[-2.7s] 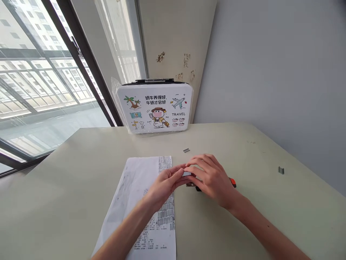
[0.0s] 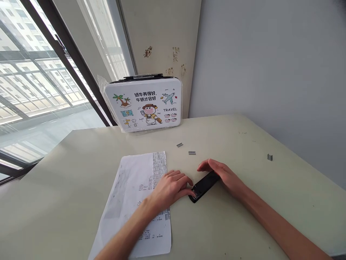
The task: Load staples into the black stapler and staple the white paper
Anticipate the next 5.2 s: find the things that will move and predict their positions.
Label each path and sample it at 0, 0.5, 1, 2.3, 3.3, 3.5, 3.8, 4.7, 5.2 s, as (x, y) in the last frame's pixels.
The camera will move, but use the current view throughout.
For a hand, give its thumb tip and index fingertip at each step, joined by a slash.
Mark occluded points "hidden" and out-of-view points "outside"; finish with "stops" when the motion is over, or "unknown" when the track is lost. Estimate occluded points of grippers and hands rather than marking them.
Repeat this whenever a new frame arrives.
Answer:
black stapler: (205, 186) (196, 198) (192, 212) (190, 216) (188, 217) (198, 212) (206, 206) (216, 199) (254, 198)
white printed paper: (137, 200) (139, 203) (137, 222) (152, 207) (152, 207) (152, 207) (150, 207) (143, 209) (216, 206)
left hand: (198, 194)/(192, 188) (143, 259)/(149, 219) outside/(155, 252) (152, 253)/(184, 235) (153, 254)/(184, 234) (154, 253)/(183, 233) (156, 252)/(182, 231) (122, 249)/(130, 219) (207, 257)/(214, 220)
right hand: (208, 162)/(200, 173) (197, 180)/(201, 194) (190, 194)/(195, 209) (171, 192)/(170, 190) (172, 196)/(170, 188) (172, 196)/(169, 185) (170, 198)/(166, 183) (216, 205)/(215, 195) (255, 205)/(256, 192)

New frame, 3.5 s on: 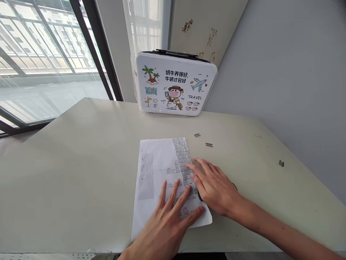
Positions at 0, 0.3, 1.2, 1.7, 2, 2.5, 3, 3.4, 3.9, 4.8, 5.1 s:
black stapler: (216, 193) (225, 189) (232, 184) (272, 187) (270, 183) (214, 153) (191, 149) (189, 150) stops
white printed paper: (168, 183) (167, 182) (161, 182) (232, 191) (253, 168) (258, 172) stops
left hand: (172, 220)/(205, 207) (174, 220)/(205, 205) (144, 212)/(155, 188) (223, 230)/(232, 202) (267, 203)/(269, 181) (197, 172)/(200, 176) (169, 142)/(170, 149) (161, 134)/(162, 140) (158, 131)/(160, 133) (160, 138)/(169, 138) (161, 138)/(168, 139)
right hand: (194, 175)/(187, 166) (190, 177)/(184, 164) (237, 189)/(233, 182) (282, 193)/(280, 184) (283, 188)/(279, 179) (219, 154)/(215, 150) (203, 139)/(194, 141) (207, 138)/(198, 141) (202, 142)/(196, 145) (196, 155)/(183, 153) (197, 156)/(185, 152)

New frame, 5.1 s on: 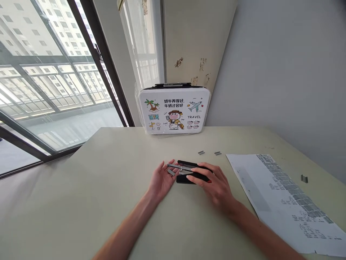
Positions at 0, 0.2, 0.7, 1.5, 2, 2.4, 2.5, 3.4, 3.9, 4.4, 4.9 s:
black stapler: (193, 173) (197, 168) (195, 167) (186, 150) stops
long staple strip: (171, 172) (171, 172) (172, 173) (172, 175) (261, 167) (311, 184) (311, 187) stops
left hand: (167, 161)/(173, 161) (170, 163)/(171, 159) (182, 172)/(182, 164) (167, 161)/(176, 162) (178, 163)/(186, 168) (181, 166)/(185, 168) (181, 166)/(185, 168) stops
right hand: (201, 179)/(188, 176) (204, 174)/(194, 168) (203, 172)/(195, 165) (174, 174)/(174, 168) (263, 171)/(259, 169) (311, 184)/(311, 184) (298, 185)/(296, 179) (205, 186)/(201, 191) (204, 186)/(201, 191) (204, 186)/(201, 192) (215, 183)/(210, 185)

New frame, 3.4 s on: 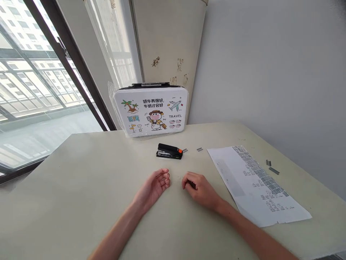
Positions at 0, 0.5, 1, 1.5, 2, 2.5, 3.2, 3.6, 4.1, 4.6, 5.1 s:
black stapler: (169, 152) (169, 152) (169, 152) (169, 152) (169, 152) (169, 152) (169, 152) (182, 152) (220, 180) (221, 183) (221, 183)
white printed paper: (249, 181) (249, 181) (249, 181) (249, 181) (248, 182) (220, 211) (167, 220) (164, 218) (163, 218) (159, 209) (159, 209)
left hand: (164, 171)/(167, 172) (164, 171)/(167, 173) (164, 172)/(167, 173) (165, 171)/(168, 173) (165, 172)/(168, 173) (167, 173)/(172, 177) (175, 193)/(180, 180) (173, 193)/(178, 181) (180, 196)/(175, 176) (175, 189)/(171, 171) (175, 188)/(171, 171)
right hand: (189, 185)/(186, 191) (189, 186)/(186, 191) (189, 186)/(185, 192) (198, 180)/(194, 183) (243, 174)/(239, 158) (222, 206)/(218, 181) (173, 155)/(171, 145) (185, 155)/(184, 148) (223, 182)/(217, 173) (237, 173)/(228, 170) (238, 174)/(228, 169)

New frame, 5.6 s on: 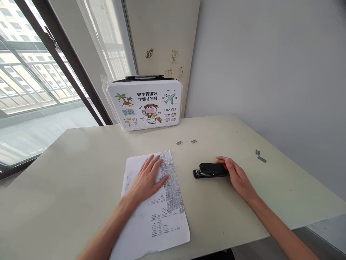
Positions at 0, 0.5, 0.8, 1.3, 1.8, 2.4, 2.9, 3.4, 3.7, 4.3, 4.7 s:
short staple strip: (179, 142) (179, 142) (179, 142) (179, 142) (180, 140) (183, 151) (188, 170) (189, 172) (191, 176) hidden hidden
left hand: (166, 177)/(165, 161) (204, 173)/(200, 170) (198, 173)/(193, 172) (182, 160)/(178, 160) (182, 143)/(180, 141) (186, 152)/(186, 151) (191, 172)/(191, 171) (190, 173)/(190, 171) (191, 181)/(190, 177) (209, 183)/(202, 173) (195, 188)/(192, 177)
right hand: (227, 160)/(217, 160) (215, 170)/(213, 163) (216, 170)/(214, 164) (216, 171)/(213, 165) (214, 170)/(213, 164) (214, 171)/(212, 164) (214, 171)/(212, 165) (214, 171)/(212, 165) (217, 169)/(213, 164) (222, 165)/(212, 162) (216, 173)/(211, 167)

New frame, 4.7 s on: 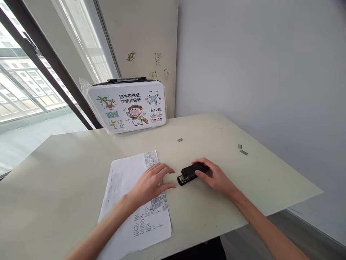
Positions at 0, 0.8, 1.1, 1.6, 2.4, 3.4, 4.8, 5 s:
black stapler: (193, 173) (186, 201) (184, 203) (183, 206) (181, 209) (185, 206) (240, 181) (239, 183)
white printed paper: (136, 198) (132, 213) (139, 204) (144, 205) (146, 204) (145, 205) (205, 175) (211, 162)
left hand: (175, 186)/(174, 176) outside/(152, 235) (140, 249)/(168, 222) (154, 244)/(178, 223) (161, 242)/(181, 219) (163, 241)/(180, 218) (203, 199)/(197, 174) (214, 182)/(207, 164)
right hand: (196, 170)/(193, 165) (189, 201)/(187, 196) (181, 179)/(175, 182) (166, 187)/(164, 181) (163, 191)/(167, 181) (165, 189)/(160, 178) (239, 185)/(238, 177) (238, 186)/(238, 177)

